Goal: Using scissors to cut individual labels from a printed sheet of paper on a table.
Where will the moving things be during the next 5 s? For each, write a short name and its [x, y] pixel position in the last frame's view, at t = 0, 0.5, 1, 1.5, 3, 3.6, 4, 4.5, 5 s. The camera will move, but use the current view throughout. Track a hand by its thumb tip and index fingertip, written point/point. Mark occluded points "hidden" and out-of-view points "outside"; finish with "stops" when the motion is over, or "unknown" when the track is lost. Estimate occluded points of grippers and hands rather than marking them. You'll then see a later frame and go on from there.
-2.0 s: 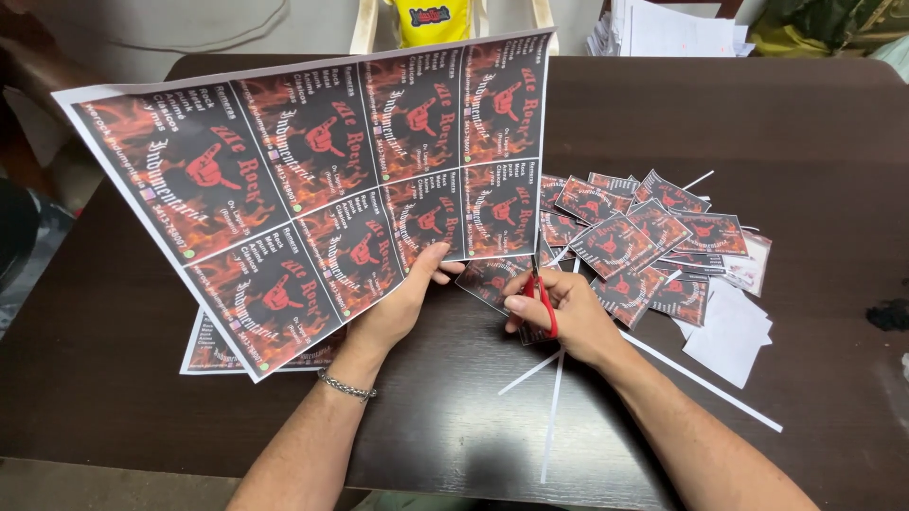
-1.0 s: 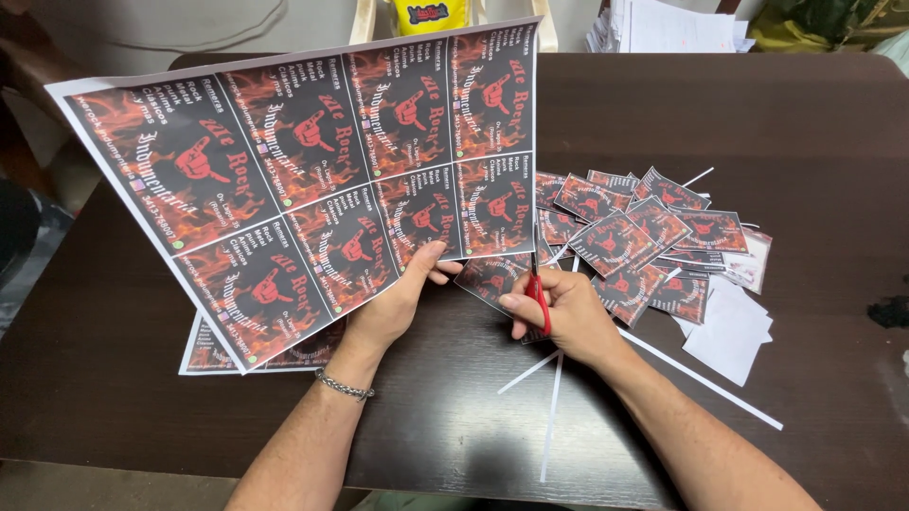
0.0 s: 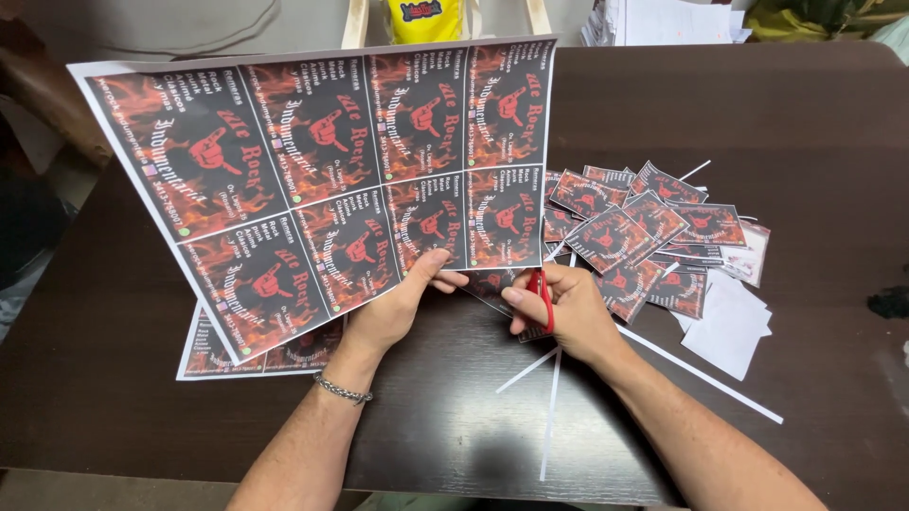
printed sheet of red and black labels: [366, 185] [365, 181] [374, 177] [406, 191] [449, 194] [452, 198] [452, 199] [455, 203] [458, 209]
red-handled scissors: [541, 287] [541, 282] [548, 276] [562, 300] [590, 300] [593, 297] [597, 298] [600, 294] [609, 292]
left hand: [443, 253]/[456, 272] [443, 253]/[458, 271] [449, 254]/[461, 274] [464, 275]/[469, 297] [436, 268]/[439, 292] [433, 274]/[436, 301] [432, 276]/[433, 302] [433, 281]/[433, 305] [435, 286]/[434, 309]
right hand: [503, 295]/[509, 299] [502, 288]/[508, 297] [509, 274]/[512, 275] [520, 290]/[527, 289] [543, 291]/[552, 273] [547, 283]/[556, 265] [550, 279]/[559, 265] [552, 278]/[562, 262] [561, 269]/[569, 256]

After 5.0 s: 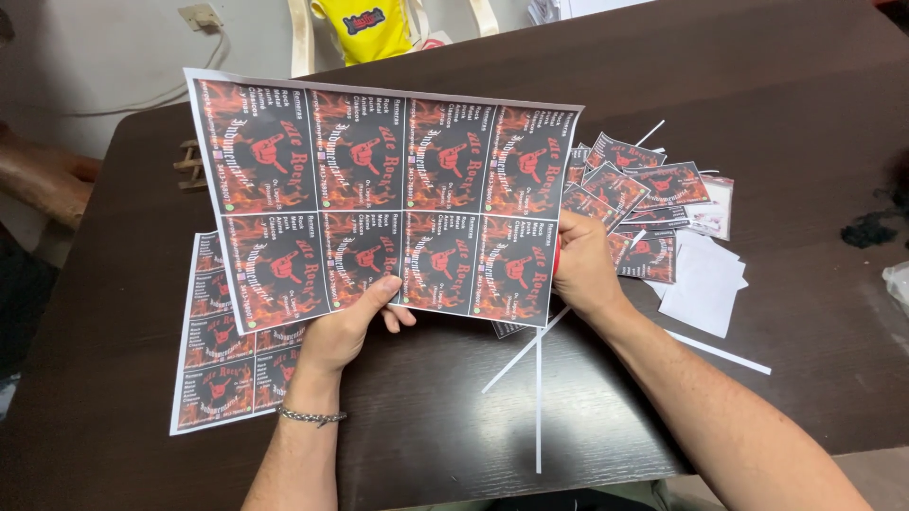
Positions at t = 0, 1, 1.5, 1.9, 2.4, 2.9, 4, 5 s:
printed sheet of red and black labels: [396, 210] [409, 216] [412, 217] [414, 219] [406, 213] [428, 240] [402, 173] [330, 152]
red-handled scissors: [558, 253] [569, 245] [572, 238] [574, 231] [594, 189] [582, 196] [553, 214] [496, 271]
left hand: [395, 291]/[402, 313] [399, 298]/[404, 321] [401, 300]/[405, 326] [401, 300]/[405, 323] [388, 285]/[383, 297] [371, 273]/[365, 268] [409, 258]/[396, 251] [344, 246]/[336, 250]
right hand: [506, 243]/[511, 228] [518, 231]/[527, 217] [520, 223]/[529, 206] [520, 214]/[530, 206] [539, 196]/[557, 176] [530, 213]/[531, 201] [512, 222]/[525, 219] [469, 296]/[470, 287]

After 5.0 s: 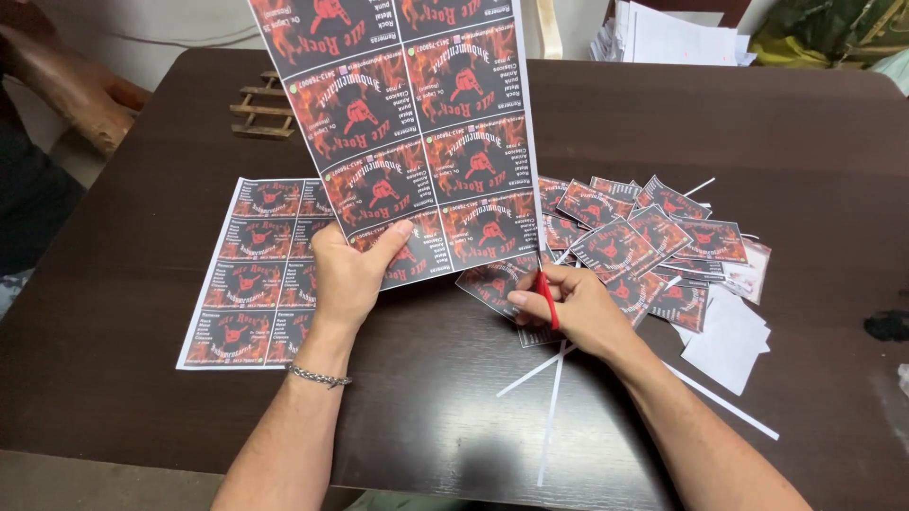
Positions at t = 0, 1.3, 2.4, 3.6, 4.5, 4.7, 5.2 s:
printed sheet of red and black labels: [420, 131] [417, 131] [414, 131] [429, 137] [450, 153] [458, 159] [463, 162]
red-handled scissors: [543, 282] [543, 284] [544, 284] [548, 290] [556, 302] stops
left hand: [409, 224]/[400, 226] [403, 219]/[394, 225] [402, 221]/[391, 224] [412, 226]/[396, 238] [427, 239]/[413, 244] [430, 242]/[416, 245] [434, 244]/[421, 248]

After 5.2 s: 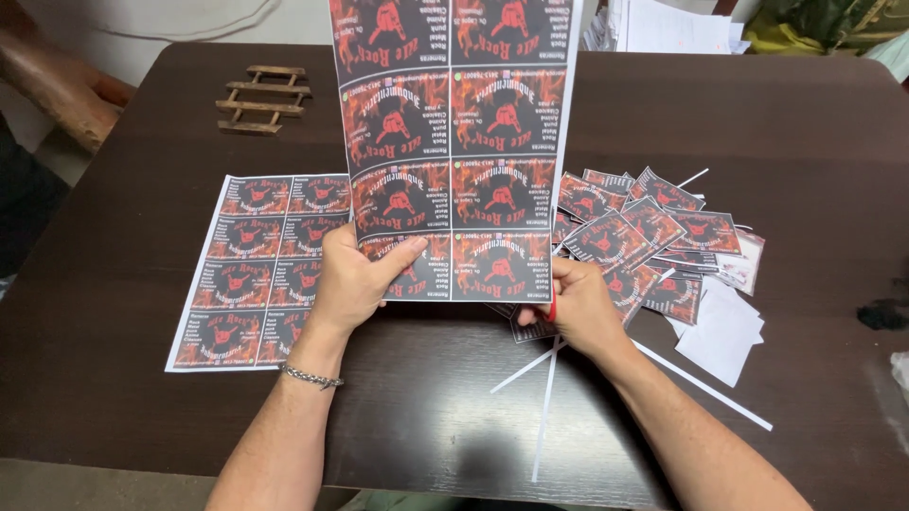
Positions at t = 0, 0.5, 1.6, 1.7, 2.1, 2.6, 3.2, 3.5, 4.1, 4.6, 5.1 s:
printed sheet of red and black labels: [452, 156] [461, 164] [486, 182] [485, 184] [490, 192] [476, 206] [459, 224] [459, 228] [464, 238] [468, 245] [471, 248]
red-handled scissors: [552, 301] [559, 290] [571, 286] [571, 285] [576, 283] [566, 291] [561, 295] [561, 296] [563, 292] [566, 288] [569, 285]
left hand: [424, 240]/[411, 244] [431, 244]/[416, 247] [444, 261]/[432, 259] [445, 260]/[433, 260] [446, 266]/[435, 263] [439, 253]/[428, 235] [422, 245]/[415, 262] [422, 239]/[417, 252] [426, 247]/[417, 261] [433, 251]/[421, 265] [443, 248]/[430, 265]
right hand: [518, 298]/[514, 280] [516, 296]/[519, 276] [523, 272]/[528, 257] [524, 273]/[528, 255] [526, 274]/[534, 256] [529, 277]/[533, 250] [520, 290]/[522, 268] [511, 284]/[513, 265] [514, 284]/[518, 266] [517, 280]/[522, 260] [526, 275]/[529, 254]

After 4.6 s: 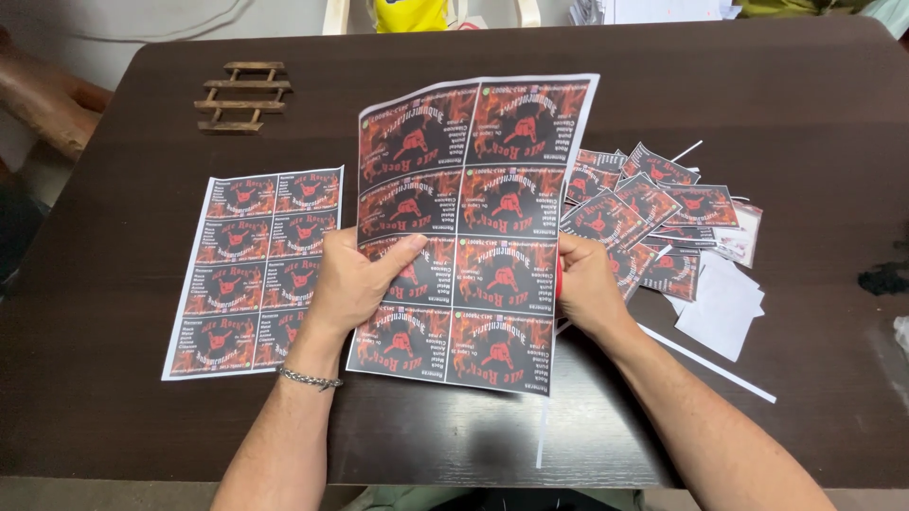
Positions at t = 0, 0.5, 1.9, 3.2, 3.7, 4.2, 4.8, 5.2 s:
printed sheet of red and black labels: [457, 236] [460, 239] [473, 259] [479, 276] [475, 278] [470, 321] [436, 213] [318, 186]
red-handled scissors: [560, 274] [563, 270] [578, 263] [600, 244] [642, 201] [614, 207] [625, 224] [527, 263]
long white paper strip: hidden hidden hidden hidden [653, 143] [596, 201] stops
left hand: [421, 244]/[411, 259] [431, 241]/[419, 259] [437, 257]/[431, 265] [439, 275]/[432, 284] [443, 271]/[437, 280] [430, 296]/[447, 278] [487, 281]/[505, 315] [421, 235]/[431, 247]
right hand: [509, 268]/[513, 248] [518, 262]/[520, 241] [532, 253]/[538, 230] [549, 236]/[556, 221] [602, 191]/[600, 206] [565, 243]/[578, 210] [574, 218]/[592, 212] [499, 294]/[499, 282]

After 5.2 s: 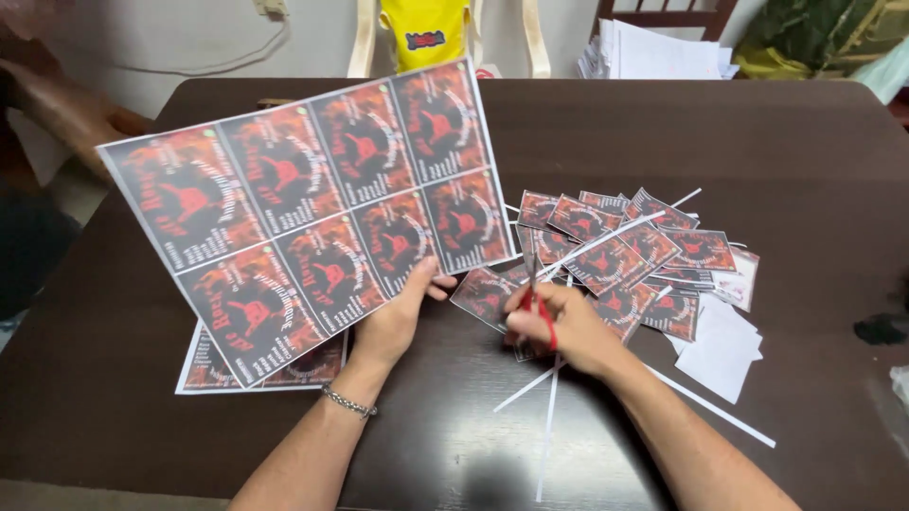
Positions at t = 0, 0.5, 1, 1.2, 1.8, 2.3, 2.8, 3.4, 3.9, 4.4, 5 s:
printed sheet of red and black labels: [341, 213] [356, 218] [356, 215] [352, 215] [352, 212] [372, 216] [372, 217] [386, 217] [401, 219] [406, 215] [423, 213]
red-handled scissors: [533, 294] [526, 298] [529, 298] [529, 299] [527, 301] [536, 304] [537, 305] [544, 312] [552, 313] [560, 319] [573, 306]
left hand: [433, 263]/[442, 274] [450, 271]/[453, 282] [448, 269]/[454, 282] [449, 270]/[451, 282] [445, 269]/[451, 281] [458, 282]/[461, 295] [456, 279]/[461, 295] [460, 289]/[463, 304] [465, 302]/[465, 315] [452, 294]/[456, 306] [437, 277]/[442, 305]
right hand: [505, 323]/[506, 312] [498, 326]/[498, 320] [499, 320]/[500, 321] [499, 321]/[502, 322] [497, 323]/[506, 329] [503, 317]/[509, 322] [502, 315]/[512, 326] [509, 311]/[512, 318] [511, 309]/[517, 313] [526, 306]/[530, 306] [528, 306]/[538, 301]

